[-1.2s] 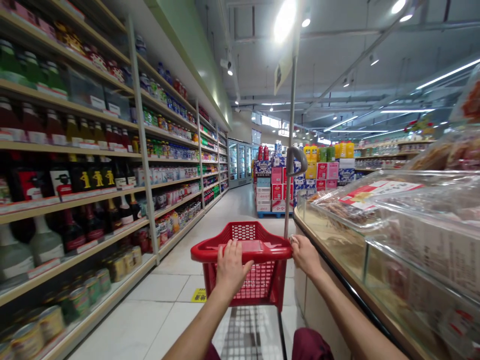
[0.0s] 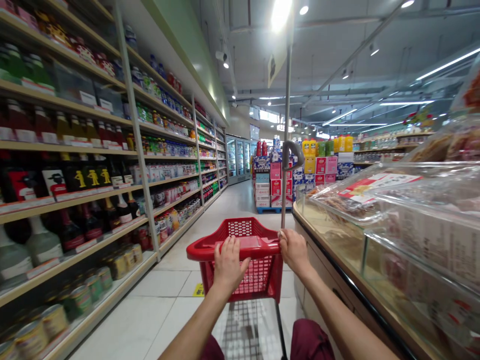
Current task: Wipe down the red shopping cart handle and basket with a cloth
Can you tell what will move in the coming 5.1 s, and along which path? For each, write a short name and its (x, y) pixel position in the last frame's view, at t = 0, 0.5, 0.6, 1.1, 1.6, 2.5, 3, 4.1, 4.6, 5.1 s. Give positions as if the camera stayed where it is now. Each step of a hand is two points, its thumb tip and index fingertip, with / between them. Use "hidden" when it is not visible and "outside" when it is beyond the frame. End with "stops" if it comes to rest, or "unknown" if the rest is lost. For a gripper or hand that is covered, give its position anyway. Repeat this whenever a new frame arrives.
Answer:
red shopping cart: (240, 263) (240, 262) (242, 263) (243, 262) (244, 262) (246, 260) (246, 263) (243, 271) stops
small white cloth: (281, 235) (279, 235) (262, 244) (267, 239) (254, 238) (261, 244) (277, 247) (273, 250) (285, 246) (299, 237)
left hand: (246, 255)/(240, 239) (250, 256)/(242, 239) (250, 256)/(242, 240) (254, 256)/(246, 239) (239, 256)/(234, 242) (252, 272)/(242, 247) (267, 275)/(258, 252) (255, 285)/(252, 257) (255, 298)/(254, 263) (250, 299)/(253, 264)
right hand: (279, 239)/(274, 235) (280, 238)/(276, 233) (268, 245)/(262, 238) (269, 245)/(263, 237) (257, 247)/(250, 237) (266, 246)/(258, 241) (281, 255)/(271, 248) (275, 256)/(268, 250) (284, 249)/(280, 244) (294, 244)/(290, 237)

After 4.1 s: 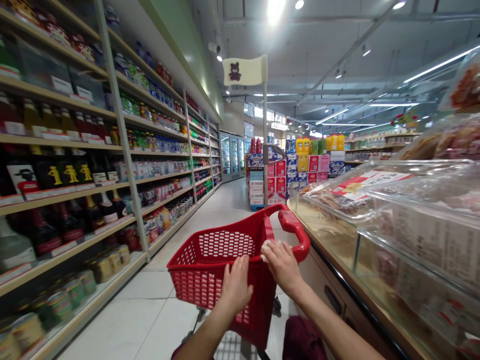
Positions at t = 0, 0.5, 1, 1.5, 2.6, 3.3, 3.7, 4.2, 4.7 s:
small white cloth: (266, 250) (278, 246) (293, 236) (303, 234) (289, 259) (289, 261) (285, 265) (290, 237) (275, 234)
left hand: (247, 286)/(245, 257) (247, 300)/(246, 263) (242, 301)/(245, 264) (243, 294)/(245, 260) (244, 287)/(245, 256) (243, 285)/(245, 256) (242, 286)/(244, 256) stops
right hand: (268, 256)/(261, 250) (278, 249)/(273, 244) (288, 243)/(284, 236) (309, 246)/(298, 237) (299, 273)/(287, 259) (300, 277)/(287, 260) (298, 280)/(283, 263) (300, 256)/(289, 242) (280, 238)/(274, 238)

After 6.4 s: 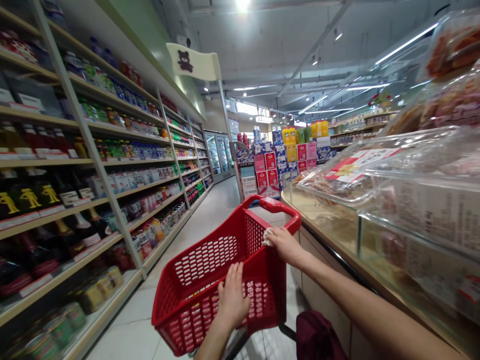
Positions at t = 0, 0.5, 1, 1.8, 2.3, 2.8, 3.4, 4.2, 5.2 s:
small white cloth: (268, 237) (282, 224) (271, 235) (281, 228) (288, 218) (278, 230) (277, 233) (273, 238) (278, 229)
right hand: (273, 237)/(267, 236) (283, 231)/(276, 226) (277, 241)/(268, 236) (286, 234)/(277, 227) (289, 221)/(284, 220) (286, 228)/(281, 228) (282, 230)/(277, 231) (280, 238)/(272, 234) (279, 237)/(272, 233)

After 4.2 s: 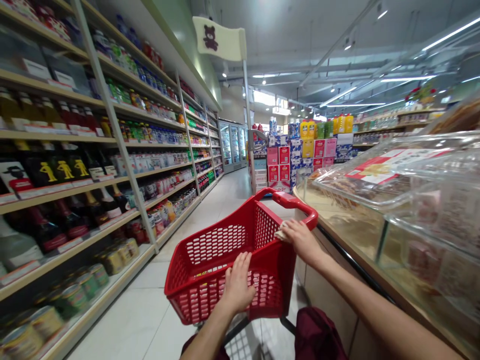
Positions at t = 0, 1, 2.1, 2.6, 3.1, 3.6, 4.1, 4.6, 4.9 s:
small white cloth: (283, 232) (290, 224) (272, 240) (281, 230) (285, 230) (273, 240) (262, 247) (267, 244) (258, 249)
right hand: (291, 232)/(282, 228) (290, 232)/(282, 226) (279, 240)/(272, 237) (284, 235)/(277, 231) (287, 235)/(279, 231) (280, 241)/(272, 237) (270, 248)/(263, 245) (274, 242)/(267, 240) (270, 247)/(262, 244)

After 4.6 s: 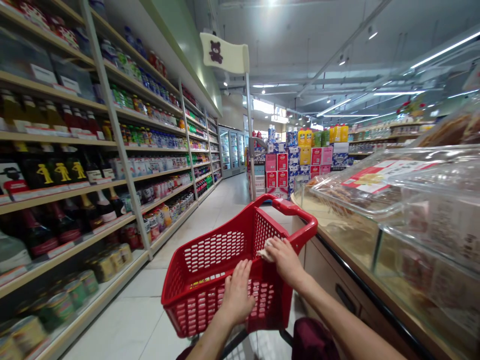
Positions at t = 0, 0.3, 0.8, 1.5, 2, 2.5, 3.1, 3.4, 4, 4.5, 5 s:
red shopping cart: (235, 273) (234, 272) (236, 273) (239, 268) (242, 261) (251, 262) (245, 266) stops
small white cloth: (266, 251) (257, 256) (266, 252) (254, 256) (273, 239) (251, 258) (249, 260) (204, 268) (207, 273) (216, 263) (214, 272)
left hand: (248, 299)/(250, 262) (248, 300)/(250, 263) (248, 300)/(251, 263) (257, 270)/(250, 240) (270, 249)/(272, 234) (249, 266)/(255, 252) (245, 266)/(251, 253) (211, 276)/(218, 261) (203, 282)/(212, 265) (216, 275)/(223, 258) (222, 276)/(226, 263)
right hand: (273, 250)/(266, 247) (269, 255)/(261, 251) (270, 253)/(264, 249) (257, 252)/(249, 238) (285, 233)/(278, 227) (284, 238)/(281, 236) (273, 246)/(271, 245) stops

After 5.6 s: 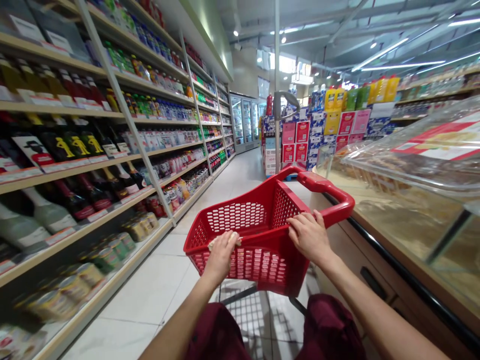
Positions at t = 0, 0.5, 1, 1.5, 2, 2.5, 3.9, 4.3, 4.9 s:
small white cloth: (223, 242) (234, 240) (231, 239) (231, 239) (256, 233) (258, 233) (240, 238) (248, 236) (263, 232)
left hand: (229, 250)/(238, 236) (235, 248)/(242, 233) (225, 251)/(233, 235) (230, 249)/(236, 234) (253, 246)/(261, 230) (252, 246)/(263, 232) (239, 249)/(248, 233) (249, 244)/(257, 230) (259, 245)/(269, 230)

